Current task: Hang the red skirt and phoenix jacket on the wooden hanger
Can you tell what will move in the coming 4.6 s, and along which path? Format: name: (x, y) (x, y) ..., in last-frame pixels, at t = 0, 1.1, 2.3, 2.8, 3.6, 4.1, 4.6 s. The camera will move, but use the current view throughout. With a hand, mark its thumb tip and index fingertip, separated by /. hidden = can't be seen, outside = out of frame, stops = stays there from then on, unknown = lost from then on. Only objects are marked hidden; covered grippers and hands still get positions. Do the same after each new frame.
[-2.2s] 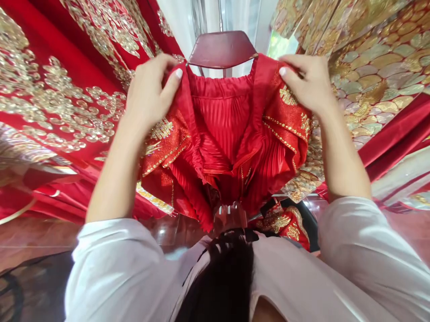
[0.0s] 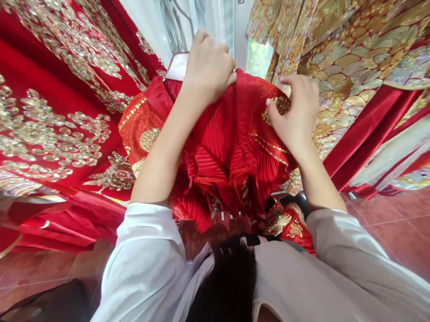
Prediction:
red pleated skirt with gold embroidery: (218, 152) (213, 151) (220, 152) (215, 154) (214, 155) (218, 149) (220, 142)
left hand: (236, 74)/(227, 73) (228, 69)/(222, 76) (154, 75)/(162, 106) (136, 96)/(149, 121) (160, 82)/(158, 109) (168, 106)/(162, 114) (217, 205)/(218, 200)
right hand: (268, 105)/(273, 96) (255, 90)/(259, 89) (241, 64)/(255, 86) (256, 97)/(259, 80) (241, 97)/(236, 86) (226, 178)/(228, 177) (221, 198)/(226, 205)

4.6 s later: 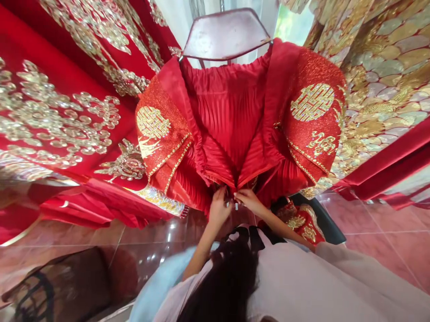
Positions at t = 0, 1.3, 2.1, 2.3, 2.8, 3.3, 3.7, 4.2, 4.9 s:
red pleated skirt with gold embroidery: (235, 134) (238, 137) (237, 143) (236, 138) (237, 140) (238, 139) (236, 139) (237, 137) (239, 146)
left hand: (227, 200)/(228, 195) (236, 178)/(234, 180) (227, 177)/(233, 181) (230, 186)/(236, 189) (241, 193)/(242, 193) (229, 176)/(228, 178) (226, 180)/(217, 181) (179, 187)/(171, 187) (213, 170)/(198, 170)
right hand: (232, 194)/(237, 202) (233, 165)/(231, 174) (240, 180)/(241, 186) (234, 169)/(235, 170) (233, 187)/(233, 188) (230, 190)/(230, 190) (230, 188)/(231, 190) (231, 191)/(232, 193) (264, 172)/(260, 155)

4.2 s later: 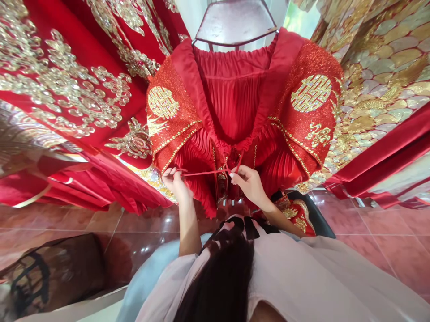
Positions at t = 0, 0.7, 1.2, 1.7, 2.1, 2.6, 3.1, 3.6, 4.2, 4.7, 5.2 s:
red pleated skirt with gold embroidery: (239, 125) (238, 129) (237, 130) (235, 128) (236, 133) (232, 133) (235, 136) stops
left hand: (180, 172)/(172, 171) (214, 149)/(201, 150) (212, 134)/(204, 128) (231, 126)/(232, 134) (229, 118)/(221, 117) (201, 118)/(204, 117) (238, 97)/(236, 103) (234, 112)/(234, 114) (224, 107)/(221, 110) (222, 101)/(215, 112) (223, 110)/(214, 119)
right hand: (230, 175)/(231, 177) (261, 155)/(259, 140) (266, 135)/(263, 132) (249, 122)/(246, 124) (250, 111)/(253, 111) (258, 130)/(255, 131) (238, 98)/(231, 97) (237, 102)/(227, 107) (254, 98)/(250, 101) (257, 96)/(265, 104) (255, 113)/(264, 113)

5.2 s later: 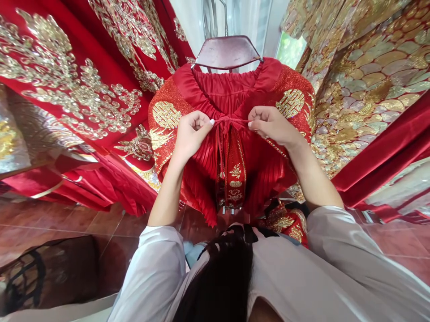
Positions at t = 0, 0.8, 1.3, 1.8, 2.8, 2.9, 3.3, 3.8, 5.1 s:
red pleated skirt with gold embroidery: (232, 141) (231, 141) (231, 143) (235, 141) (231, 124) stops
red jacket with gold phoenixes: (285, 224) (285, 224) (285, 224) (285, 224) (285, 224) (285, 224) (287, 228) (289, 217) (142, 182)
left hand: (216, 120)/(209, 127) (220, 117)/(213, 122) (197, 91)/(195, 85) (196, 94)/(199, 84) unknown
right hand: (244, 123)/(252, 123) (263, 110)/(272, 108) (286, 66)/(292, 84) (286, 63)/(291, 76) (314, 128)/(311, 126) (309, 145)/(307, 143) (279, 205)/(274, 200) (289, 194)/(296, 197) (161, 93)/(171, 95)

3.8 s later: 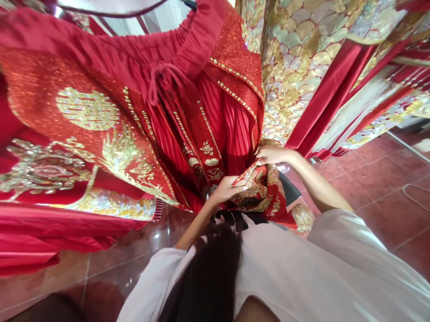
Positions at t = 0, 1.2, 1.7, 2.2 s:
red jacket with gold phoenixes: (262, 190) (15, 252) (79, 185) (61, 178)
left hand: (249, 188)/(241, 189) outside (41, 36)/(8, 47) unknown
right hand: (258, 166)/(264, 167) (6, 73)/(32, 74) (96, 70)/(111, 86) (126, 72)/(156, 88)

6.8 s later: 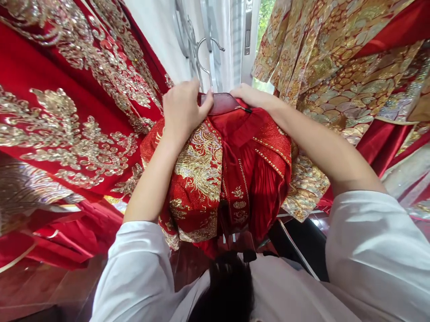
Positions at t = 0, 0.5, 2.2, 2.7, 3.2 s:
red pleated skirt with gold embroidery: (255, 170) (255, 170) (262, 172) (257, 175) (231, 228)
red jacket with gold phoenixes: (191, 174) (186, 163) hidden hidden hidden
left hand: (215, 96)/(209, 94) (245, 100)/(250, 101) (279, 99)/(296, 74) (271, 146)/(279, 131) unknown

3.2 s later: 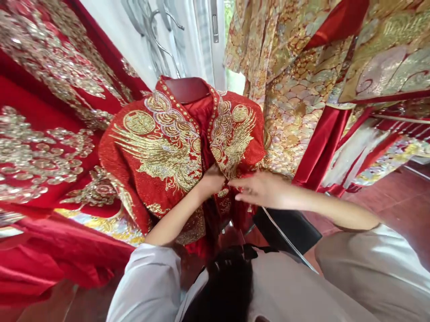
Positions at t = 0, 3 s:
right hand: (237, 195)/(227, 181) (208, 95)/(216, 101)

